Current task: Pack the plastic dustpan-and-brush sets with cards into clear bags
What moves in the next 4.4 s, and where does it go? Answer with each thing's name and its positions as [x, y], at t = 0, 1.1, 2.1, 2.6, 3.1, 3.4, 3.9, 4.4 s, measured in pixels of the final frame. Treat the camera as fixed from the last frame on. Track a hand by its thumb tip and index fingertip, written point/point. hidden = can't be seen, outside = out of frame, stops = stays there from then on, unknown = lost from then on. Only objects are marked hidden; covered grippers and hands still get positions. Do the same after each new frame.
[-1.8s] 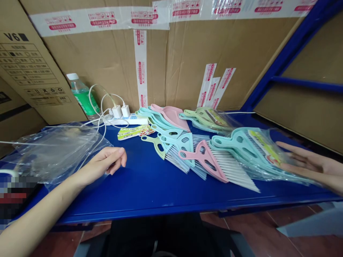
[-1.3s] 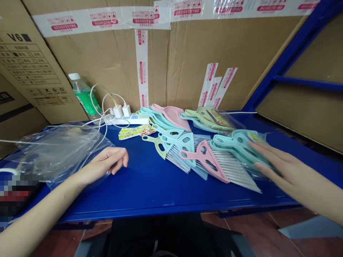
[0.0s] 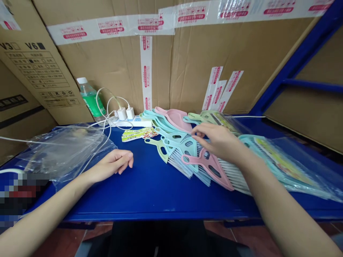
pink dustpan: [176, 119] [176, 119] [178, 117] [174, 119] [145, 134] [135, 151] [137, 165] [136, 170]
pink brush with white bristles: [219, 170] [219, 170] [215, 170] [215, 170] [214, 174] [209, 177] [206, 173] [208, 171]
left hand: [136, 154]/[130, 169] [177, 129]/[179, 130] [177, 126]/[177, 129] [171, 124]/[174, 126] [138, 149]/[141, 154] [123, 174]/[127, 181] [123, 189]/[123, 198] [123, 200]/[121, 208]
right hand: [194, 134]/[192, 138] [188, 163]/[194, 158] [185, 151]/[195, 154] [185, 152]/[195, 155] [181, 155]/[193, 157] [175, 173]/[183, 163] [182, 166]/[186, 163] [186, 166]/[188, 162]

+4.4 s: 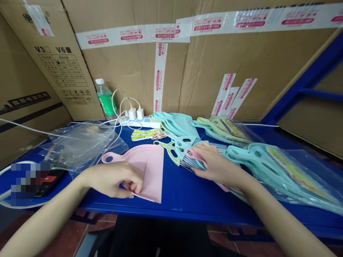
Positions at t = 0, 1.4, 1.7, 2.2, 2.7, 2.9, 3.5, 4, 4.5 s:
pink dustpan: [145, 168] [137, 180] [137, 179] [139, 174] stops
pink brush with white bristles: [217, 175] [144, 175] [144, 175] [141, 170] stops
teal brush: [203, 157] [203, 157] [203, 157] [203, 157] [209, 155] [211, 156] [216, 158] [217, 162] [217, 162]
teal brush: [186, 144] [186, 144] [186, 144] [188, 145] [190, 145] [192, 145] [196, 145] [194, 149] [194, 149]
left hand: [133, 194]/[132, 201] [127, 140]/[117, 155] [125, 142]/[119, 155] [119, 145]/[121, 150] [116, 144]/[116, 148] [116, 145]/[116, 149] [115, 145]/[115, 148] [117, 147]/[117, 151] [138, 153]/[127, 160]
right hand: [194, 168]/[197, 164] [116, 165]/[120, 156] [117, 165]/[120, 158] [171, 153]/[167, 152] [168, 158]/[163, 151] [169, 158]/[165, 152] [175, 156]/[170, 151] [160, 172]/[155, 162] [160, 173]/[156, 164]

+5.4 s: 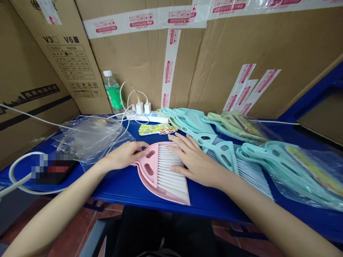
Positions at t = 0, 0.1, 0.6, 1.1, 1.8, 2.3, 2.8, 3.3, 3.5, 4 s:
left hand: [152, 152]/[151, 153] [153, 153]/[152, 152] [151, 155]/[152, 156] [151, 158]/[152, 162] [149, 158]/[147, 160] [151, 154]/[148, 157] [151, 155]/[147, 158] stops
right hand: [168, 168]/[164, 150] [166, 171]/[160, 148] [163, 183]/[153, 155] [163, 185]/[154, 156] [162, 183]/[153, 155] [163, 177]/[154, 154] [160, 187]/[155, 154] [159, 186]/[154, 153] [160, 186]/[154, 153] [161, 182]/[155, 153]

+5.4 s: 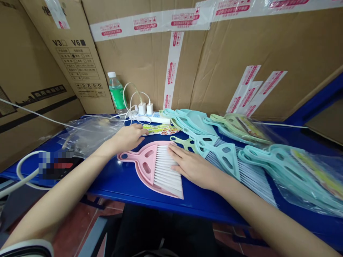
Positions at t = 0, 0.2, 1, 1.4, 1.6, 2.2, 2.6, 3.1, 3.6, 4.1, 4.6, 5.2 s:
yellow-green printed card: [159, 129] [159, 130] [155, 132] [155, 152] [153, 160] [156, 165] [160, 166] [165, 168] [167, 167] stops
left hand: [141, 137]/[145, 136] [138, 137]/[147, 139] [142, 135]/[146, 135] [146, 136]/[150, 142] [151, 139]/[153, 146] [156, 146]/[159, 152] [157, 147]/[163, 151] [157, 149]/[163, 151] [162, 169]/[168, 159] [163, 171]/[167, 159] [162, 169]/[167, 158] [159, 151]/[159, 149]
right hand: [168, 166]/[163, 151] [171, 164]/[165, 154] [174, 159]/[167, 155] [178, 149]/[171, 132] [174, 153]/[166, 141] [169, 160]/[159, 158] [173, 156]/[161, 155] [175, 158]/[166, 159] [176, 157]/[168, 159] [174, 159]/[167, 160] [173, 160]/[167, 157] [175, 157]/[169, 153]

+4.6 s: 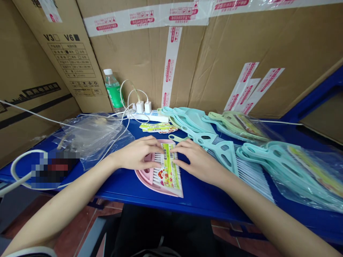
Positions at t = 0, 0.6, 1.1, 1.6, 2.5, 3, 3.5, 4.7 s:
pink dustpan: [156, 167] [156, 167] [156, 167] [155, 168] [159, 160] stops
pink brush with white bristles: [155, 163] [155, 163] [155, 163] [155, 164] [159, 158] stops
yellow-green printed card: [168, 166] [167, 165] [167, 165] [167, 166] [170, 159] stops
left hand: [161, 168]/[166, 157] [157, 150]/[157, 147] [148, 143]/[145, 148] [151, 146]/[151, 146] [153, 141]/[152, 143] [154, 143]/[152, 145] [145, 137]/[147, 137] [124, 138]/[123, 137]
right hand: [172, 159]/[166, 156] [174, 156]/[168, 152] [178, 155]/[172, 157] [178, 153]/[171, 153] [174, 152]/[165, 135] [173, 153]/[166, 140] stops

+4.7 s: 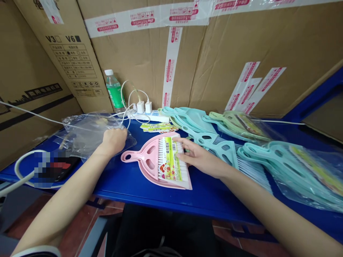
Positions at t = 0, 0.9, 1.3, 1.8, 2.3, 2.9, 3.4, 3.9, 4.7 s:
pink dustpan: [161, 160] [164, 159] [164, 159] [169, 159] [180, 148] [176, 148] [171, 150] [169, 151] [167, 151]
pink brush with white bristles: [160, 157] [162, 157] [163, 157] [167, 157] [178, 146] [175, 146] [170, 148] [167, 149] [165, 149]
yellow-green printed card: [171, 158] [173, 158] [174, 158] [180, 158] [190, 146] [185, 146] [179, 149] [176, 150] [174, 151]
clear plastic bag: [94, 133] [95, 134] [97, 138] [100, 140] [101, 140] [107, 143] stops
left hand: [124, 138]/[124, 137] [112, 134]/[118, 132] [127, 136]/[132, 135] [134, 143]/[136, 148] [140, 151]/[137, 155] [143, 140]/[135, 144] [134, 144]/[131, 150] [133, 141]/[132, 146] [135, 137]/[133, 145]
right hand: [174, 154]/[168, 140] [174, 153]/[169, 140] [174, 152]/[170, 141] [178, 151]/[170, 138] [189, 140]/[182, 127] [187, 141]/[181, 127] [182, 144]/[178, 130] [180, 145]/[176, 131] [178, 146]/[174, 133]

